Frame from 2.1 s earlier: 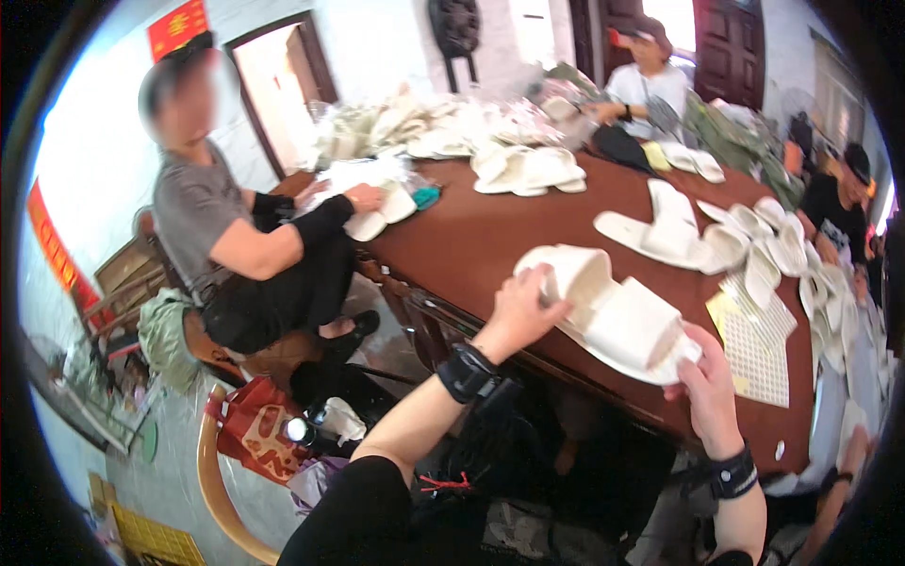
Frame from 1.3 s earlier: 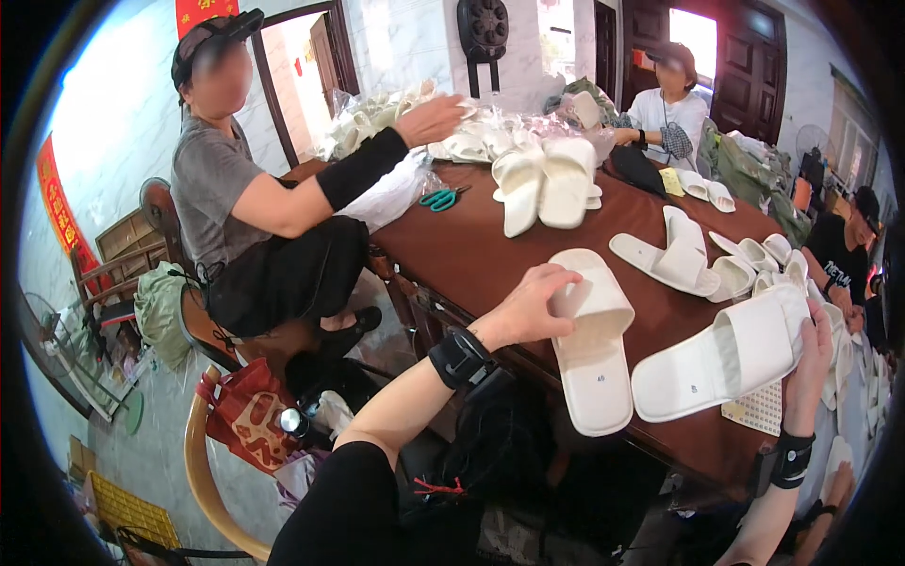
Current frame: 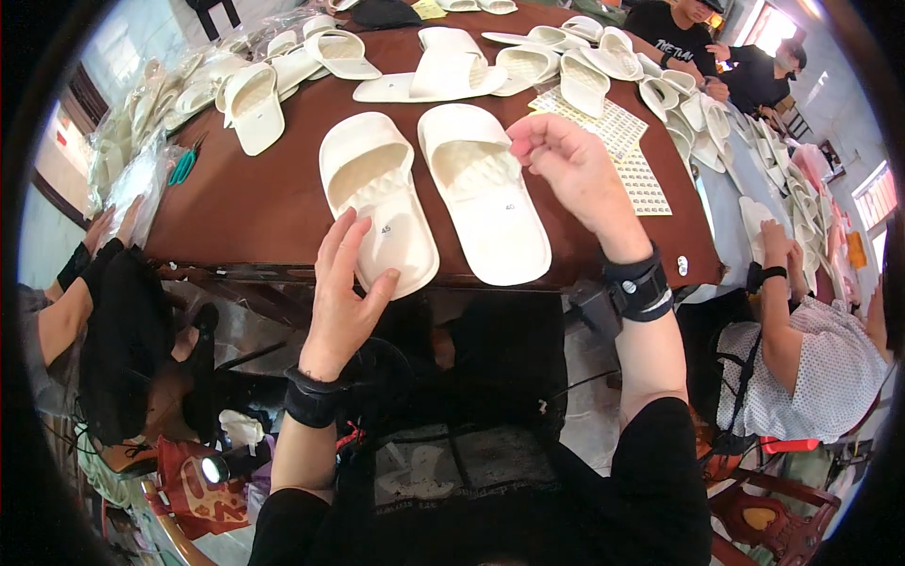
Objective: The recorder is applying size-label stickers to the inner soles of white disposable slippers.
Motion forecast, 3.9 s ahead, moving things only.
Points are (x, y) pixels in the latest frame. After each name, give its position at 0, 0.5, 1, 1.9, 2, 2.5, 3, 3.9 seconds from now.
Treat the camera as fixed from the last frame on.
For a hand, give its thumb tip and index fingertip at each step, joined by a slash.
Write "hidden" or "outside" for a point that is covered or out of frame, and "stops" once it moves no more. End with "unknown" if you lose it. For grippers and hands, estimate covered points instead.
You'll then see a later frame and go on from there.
white slide slipper (left foot): (378, 202) (376, 200) (368, 181) stops
white slide slipper (right foot): (482, 192) (469, 193) (454, 187) (454, 187) stops
left hand: (385, 274)/(365, 219) (373, 270)/(361, 213) (414, 263)/(431, 234) (424, 265)/(434, 234) stops
right hand: (537, 153)/(510, 135) (502, 177)/(488, 166) (485, 185)/(467, 175) (488, 197)/(465, 183) (488, 196)/(467, 183) (479, 200)/(465, 184) (478, 199)/(465, 179) (450, 193)/(437, 185)

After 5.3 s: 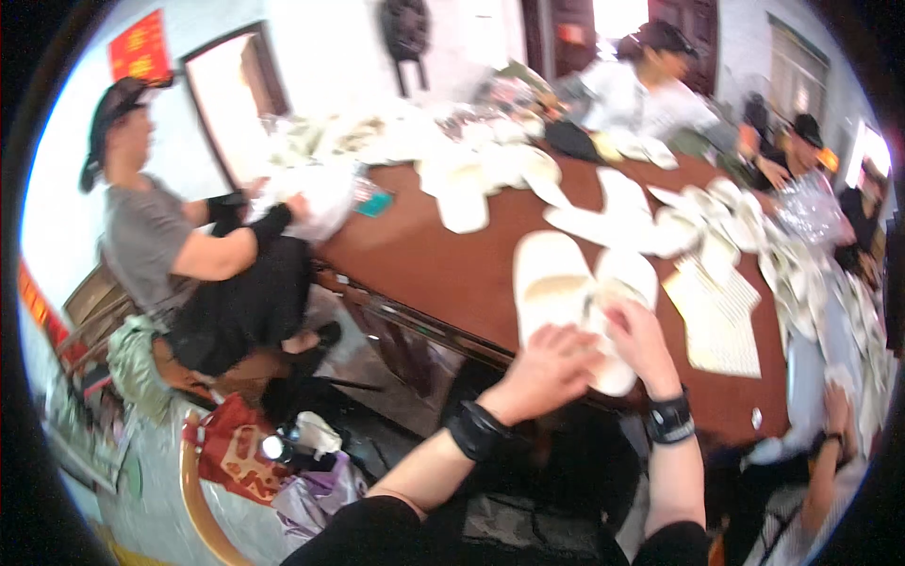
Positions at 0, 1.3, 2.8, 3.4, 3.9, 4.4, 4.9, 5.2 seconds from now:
left hand: (580, 375)/(600, 354) (380, 464)/(380, 472) (366, 521)/(369, 522) (328, 537)/(337, 538) (377, 451)/(382, 458) (381, 459)/(384, 455) (490, 378)/(500, 358) (542, 384)/(554, 329)
right hand: (612, 322)/(609, 306) (715, 348)/(709, 340) (753, 361)/(747, 358) (751, 381)/(748, 381) (743, 397)/(740, 386) (751, 430)/(747, 418) (633, 385)/(636, 360) (587, 385)/(600, 334)

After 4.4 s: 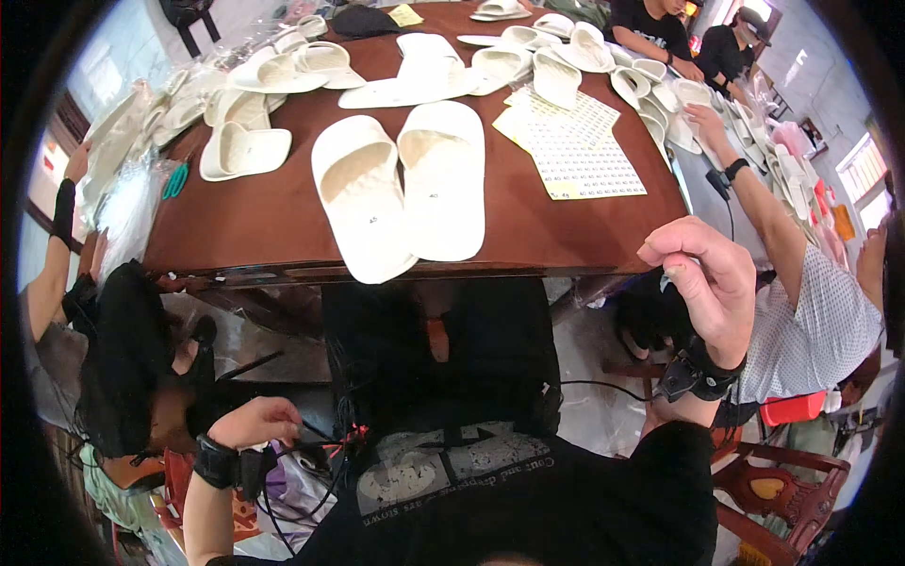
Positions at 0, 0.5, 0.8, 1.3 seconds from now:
left hand: (294, 431)/(296, 425) (326, 301)/(326, 274) (391, 279)/(377, 215) (396, 282)/(380, 220)
right hand: (664, 261)/(653, 247) (486, 244)/(476, 214) (435, 263)/(426, 199) (443, 271)/(430, 213)

